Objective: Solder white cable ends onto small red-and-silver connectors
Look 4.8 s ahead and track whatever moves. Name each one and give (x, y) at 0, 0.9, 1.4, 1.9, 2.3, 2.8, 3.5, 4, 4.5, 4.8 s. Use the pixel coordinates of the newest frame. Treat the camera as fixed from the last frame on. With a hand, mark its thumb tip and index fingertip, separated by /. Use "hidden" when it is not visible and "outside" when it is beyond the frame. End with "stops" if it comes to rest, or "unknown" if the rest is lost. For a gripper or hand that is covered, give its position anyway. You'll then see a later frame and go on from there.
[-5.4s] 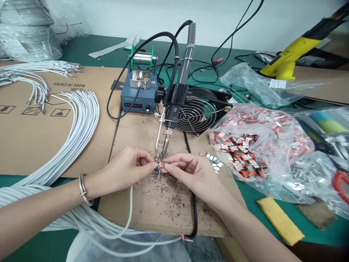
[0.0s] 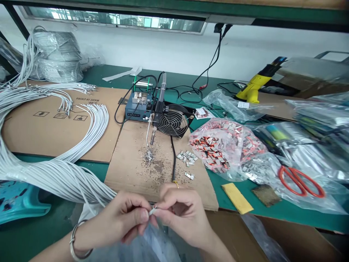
white cable: (152, 212) (150, 197) (146, 195) (144, 190) (122, 200) (117, 177) (125, 168) stops
left hand: (154, 209)/(152, 228) (155, 201)/(142, 210) (151, 200)/(140, 207) (149, 194)/(140, 203) (139, 182)/(134, 193) (145, 157)/(141, 158) (148, 150)/(150, 153) stops
right hand: (153, 209)/(158, 218) (150, 195)/(153, 205) (155, 194)/(156, 194) (149, 193)/(146, 199) (204, 144)/(200, 143) (200, 147)/(200, 147) (152, 148)/(154, 150) stops

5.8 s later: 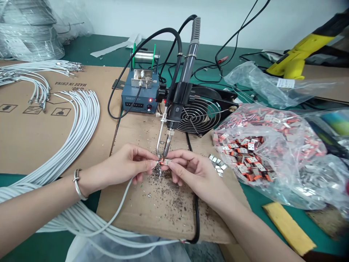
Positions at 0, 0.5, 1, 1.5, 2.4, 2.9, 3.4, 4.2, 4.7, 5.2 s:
white cable: (123, 200) (123, 199) (124, 200) (123, 201) (122, 204) (122, 207) (122, 207) (122, 206) (121, 203) (120, 202)
red-and-silver connector: (166, 162) (168, 162) (168, 161) (167, 161) (164, 165) (165, 173) (166, 173) (166, 170) (167, 164) (166, 161)
left hand: (159, 165)/(161, 168) (161, 163)/(160, 167) (161, 162)/(161, 167) (160, 164)/(160, 166) (161, 166)/(157, 172) (163, 177)/(158, 181) (164, 175)/(159, 181) (164, 172)/(159, 179) (162, 166)/(156, 174) (160, 163)/(154, 171)
right hand: (165, 163)/(163, 158) (167, 163)/(165, 161) (168, 163)/(166, 159) (167, 162)/(165, 158) (167, 164)/(165, 163) (163, 174)/(165, 175) (167, 173)/(171, 176) (166, 173)/(167, 165) (166, 168)/(164, 163) (164, 163)/(165, 159)

